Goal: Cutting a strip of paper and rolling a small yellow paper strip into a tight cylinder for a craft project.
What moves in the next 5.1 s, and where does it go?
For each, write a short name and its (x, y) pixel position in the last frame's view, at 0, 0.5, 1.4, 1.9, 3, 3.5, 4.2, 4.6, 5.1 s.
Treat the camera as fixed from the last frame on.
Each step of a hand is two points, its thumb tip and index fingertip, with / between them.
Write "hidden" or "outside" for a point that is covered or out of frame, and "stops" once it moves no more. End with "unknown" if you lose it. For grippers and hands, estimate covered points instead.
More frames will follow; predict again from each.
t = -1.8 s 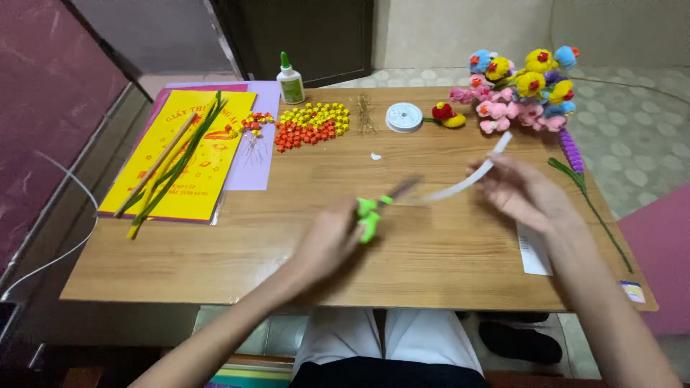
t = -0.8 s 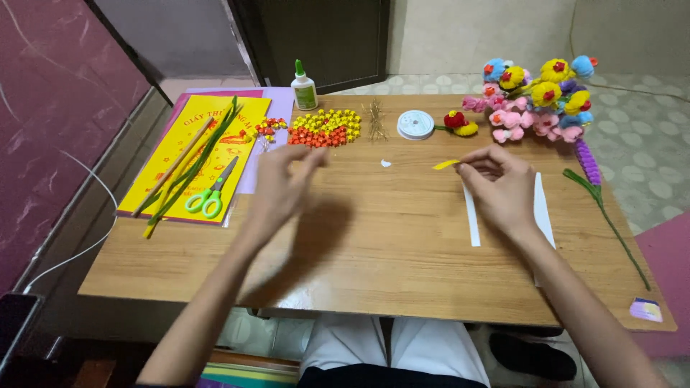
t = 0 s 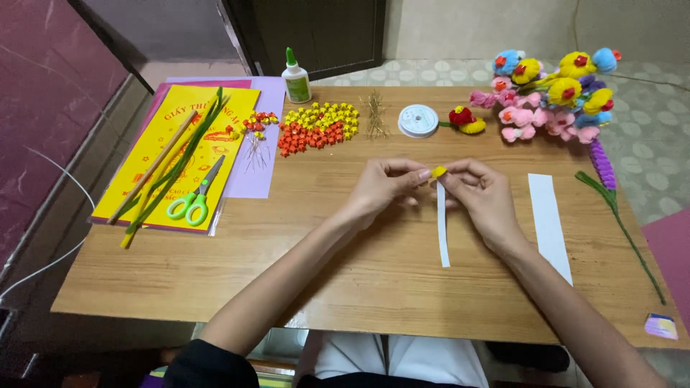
yellow paper strip with white back: (441, 197) (444, 185) (442, 190) (438, 189) (438, 184) (437, 181) (442, 182) (440, 183) (433, 183)
left hand: (429, 174)/(431, 170) (440, 189)/(442, 182) (431, 178)/(428, 180) (437, 182)/(438, 170) (435, 189)/(425, 190) (432, 186)/(431, 174) (441, 181)/(437, 181) (441, 181)/(440, 185) (442, 177)/(445, 176)
right hand: (441, 175)/(440, 167) (443, 185)/(436, 169) (443, 175)/(438, 176) (442, 175)/(436, 177) (444, 188)/(444, 183) (444, 186)/(443, 184) (450, 184)/(452, 183) (456, 187)/(454, 187) (452, 190)/(452, 189)

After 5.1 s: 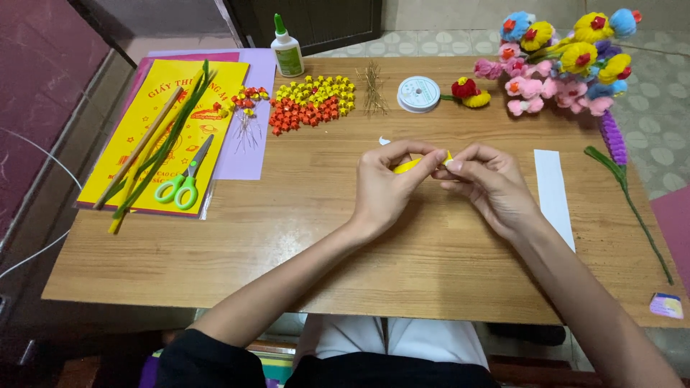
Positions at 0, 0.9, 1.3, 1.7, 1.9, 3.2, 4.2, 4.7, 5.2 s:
yellow paper strip with white back: (431, 160) (449, 163) (442, 179) (436, 193) (440, 187) (415, 146) (411, 153) stops
left hand: (442, 153)/(444, 151) (441, 180)/(448, 142) (440, 176)/(446, 167) (442, 162)/(442, 151) (436, 152)/(437, 145) (445, 151)/(442, 159) (440, 154)/(434, 154) (439, 154)/(437, 156) (452, 162)/(447, 164)
right hand: (452, 166)/(452, 165) (463, 163)/(464, 166) (462, 163)/(456, 170) (459, 155)/(446, 157) (449, 163)/(443, 152) (457, 154)/(450, 145) (449, 158)/(449, 144) (457, 159)/(450, 145) (453, 161)/(445, 149)

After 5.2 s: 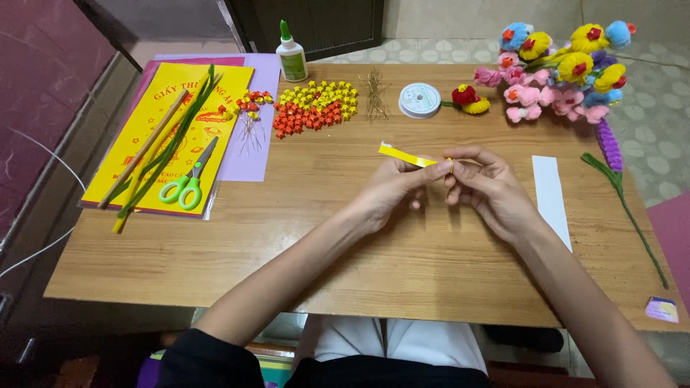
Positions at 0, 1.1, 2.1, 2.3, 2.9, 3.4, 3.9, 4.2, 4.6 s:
yellow paper strip with white back: (418, 161) (424, 160) (419, 161) (422, 163) (424, 165) (426, 164) (431, 160) stops
left hand: (454, 167)/(449, 169) (444, 162)/(446, 158) (439, 167)/(436, 157) (435, 163)/(437, 156) (450, 170)/(445, 167) (446, 167)/(439, 167) (440, 162)/(435, 166) (445, 161)/(439, 169) (452, 161)/(443, 170)

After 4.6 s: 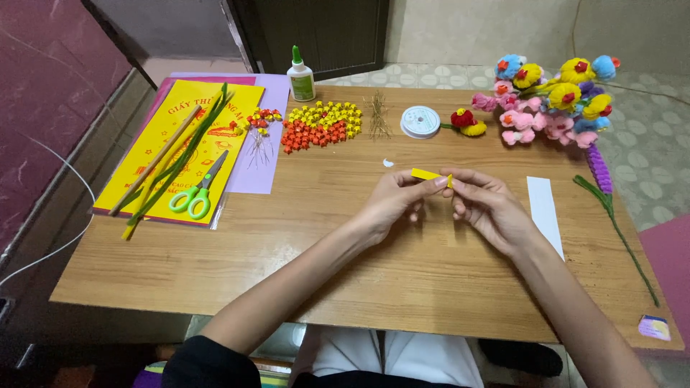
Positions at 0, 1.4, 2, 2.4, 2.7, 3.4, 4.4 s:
yellow paper strip with white back: (436, 178) (444, 180) (444, 183) (444, 180) (443, 179) (451, 185) (454, 186)
left hand: (453, 178)/(445, 186) (441, 181)/(443, 184) (455, 191)/(450, 191) (450, 185)/(441, 185) (452, 187)/(443, 184) (437, 183)/(442, 184) (446, 187)/(448, 181)

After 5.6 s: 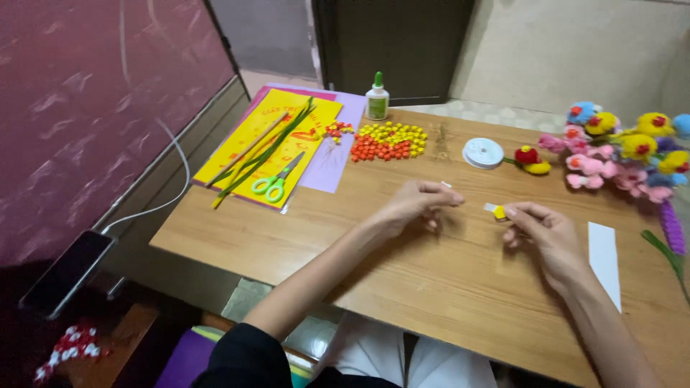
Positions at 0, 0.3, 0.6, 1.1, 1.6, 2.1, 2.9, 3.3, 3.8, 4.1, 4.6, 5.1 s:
green-handled scissors: (278, 179) (278, 179) (281, 178) (315, 148) (504, 200) (518, 214) (516, 215) (446, 202) (302, 166) (299, 172) stops
yellow paper strip with white back: (498, 212) (503, 208) (506, 208) (528, 197) (562, 187) (566, 187) (567, 188) (569, 188) (559, 191) stops
left hand: (459, 200)/(460, 201) (337, 175)/(346, 184) (264, 190)/(259, 189) (303, 173)/(290, 170) (498, 222)/(482, 224) (505, 235)/(488, 234) (498, 233)/(488, 233) (427, 220)/(422, 204) (290, 181)/(299, 169) (341, 184)/(334, 164) (551, 324)/(543, 266) (528, 258)/(502, 210)
right hand: (507, 213)/(501, 210) (513, 208)/(506, 209) (515, 208)/(510, 207) (539, 198)/(532, 199) (572, 187)/(564, 188) (577, 185)/(571, 184) (577, 185)/(570, 184) (579, 190)/(574, 189) (570, 194)/(563, 193) (569, 193)/(562, 193) (566, 192)/(561, 196) (564, 191)/(558, 195)

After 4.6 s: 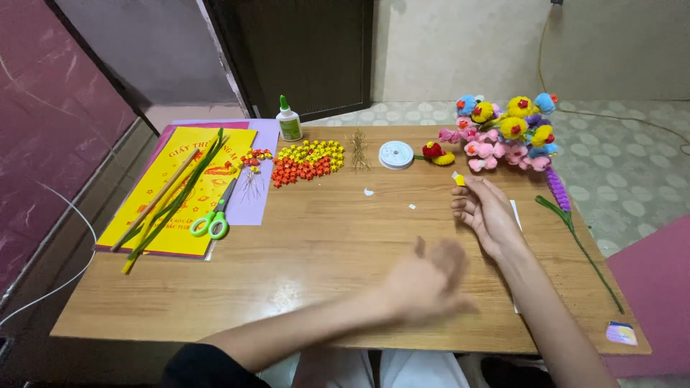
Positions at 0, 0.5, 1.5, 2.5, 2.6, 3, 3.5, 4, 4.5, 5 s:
yellow paper strip with white back: (459, 180) (457, 180) (430, 189) (425, 189) (425, 189) (425, 186) (427, 185) (425, 187) (426, 187) (426, 198)
left hand: (477, 303)/(463, 250) (448, 246)/(420, 206) (421, 186)/(427, 187) (419, 191)/(424, 187) (417, 192)/(423, 186) (418, 186)/(423, 184) (421, 186)/(426, 185) (417, 188)/(421, 185) (421, 188)/(425, 179) (419, 200)/(421, 195)
right hand: (466, 178)/(464, 183) (464, 178)/(461, 182) (435, 186)/(431, 187) (427, 196)/(425, 180) (426, 196)/(425, 180) (424, 195)/(424, 177) (428, 195)/(429, 175) (426, 194)/(422, 178) (424, 194)/(424, 174) (421, 201)/(419, 188)

